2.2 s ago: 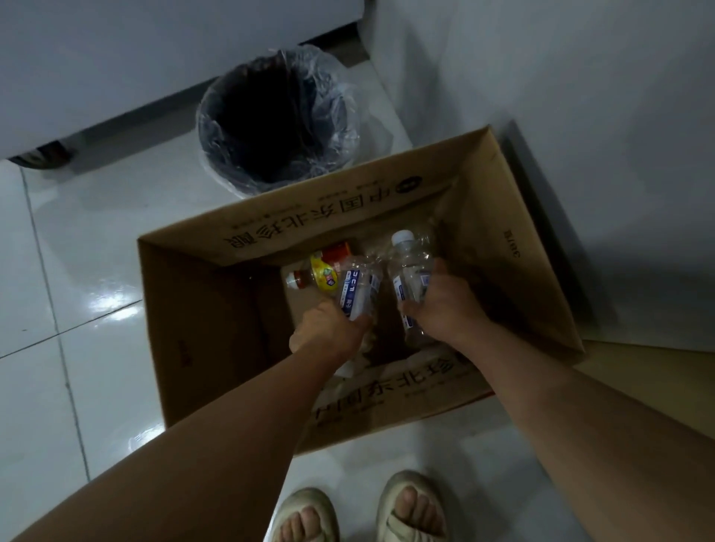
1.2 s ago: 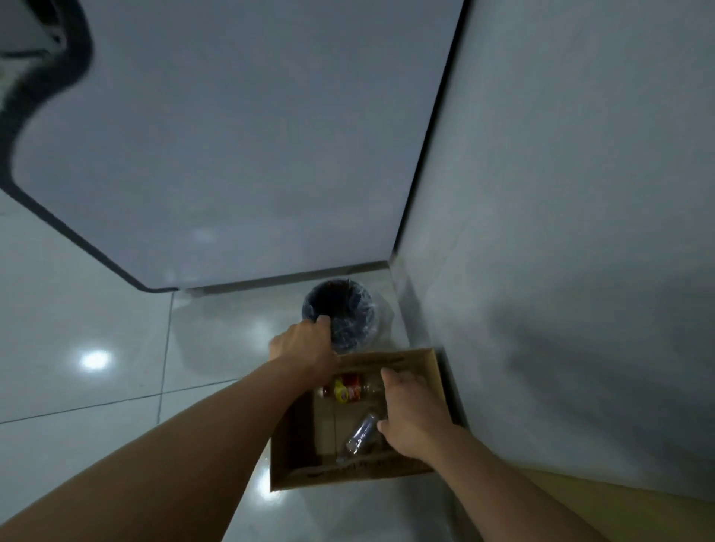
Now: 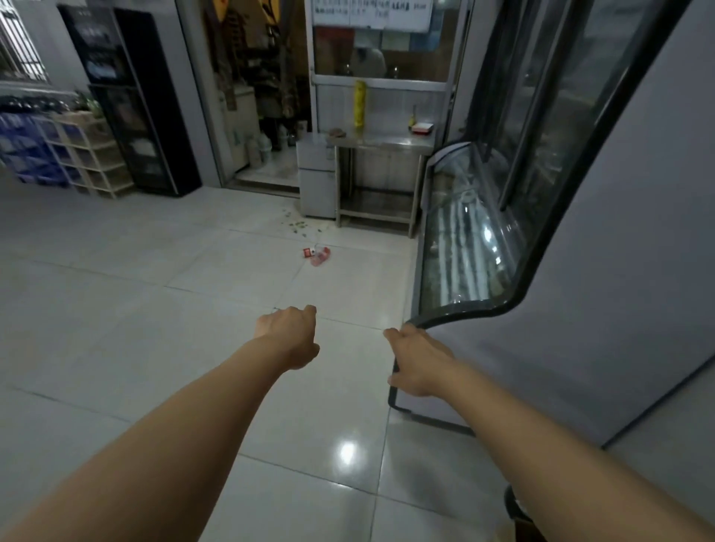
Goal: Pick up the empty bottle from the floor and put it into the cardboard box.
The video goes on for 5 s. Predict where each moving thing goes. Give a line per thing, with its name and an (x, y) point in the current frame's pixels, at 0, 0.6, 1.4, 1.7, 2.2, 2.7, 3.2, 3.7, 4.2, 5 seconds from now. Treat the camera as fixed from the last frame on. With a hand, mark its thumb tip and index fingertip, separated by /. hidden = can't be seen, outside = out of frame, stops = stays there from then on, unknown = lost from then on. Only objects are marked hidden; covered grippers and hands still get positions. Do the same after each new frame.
clear bottle with red and white label: (312, 251) (312, 251) (312, 251) (312, 251) (312, 251) (312, 251) (312, 251) (312, 251) (314, 251) (317, 237)
left hand: (316, 335)/(308, 309) (243, 247)/(238, 233) (245, 174)/(244, 167) (255, 164)/(255, 158) (265, 153)/(265, 148) (271, 159)/(273, 157) (293, 180)/(296, 179) (303, 221)/(306, 220) (309, 250)/(310, 246) (312, 236)/(313, 232)
right hand: (389, 372)/(387, 332) (300, 252)/(302, 231) (284, 182)/(289, 172) (285, 170)/(290, 162) (289, 158)/(294, 152) (290, 165)/(297, 163) (306, 187)/(314, 187) (312, 226)/(319, 227) (314, 254)/(326, 253) (316, 241)/(327, 242)

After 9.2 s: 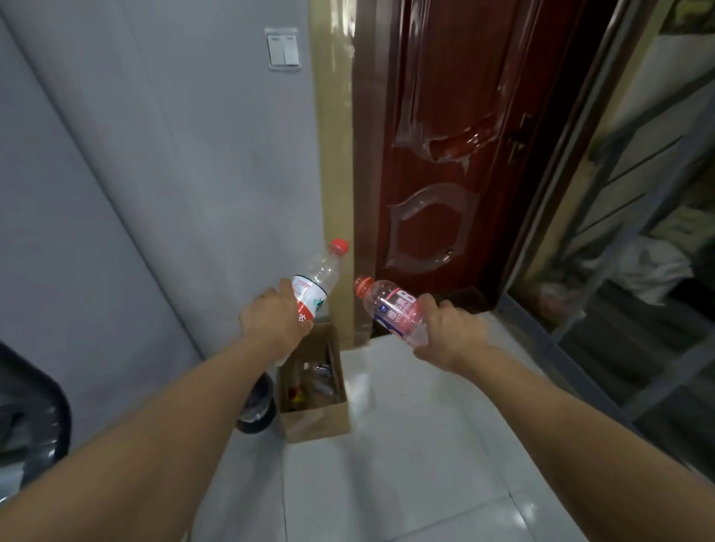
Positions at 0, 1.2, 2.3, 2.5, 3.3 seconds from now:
clear bottle with red and white label: (311, 293) (260, 272) (311, 352) (311, 372) (314, 387)
bottle with pink label: (397, 311) (299, 244) (306, 327) (305, 349) (314, 372)
left hand: (308, 319)/(285, 287) (274, 280)/(244, 280) (324, 347)/(311, 363) (320, 365)/(309, 382) (324, 384)/(311, 396)
right hand: (410, 343)/(424, 299) (316, 250)/(303, 232) (320, 325)/(305, 321) (319, 347)/(303, 342) (325, 364)/(306, 366)

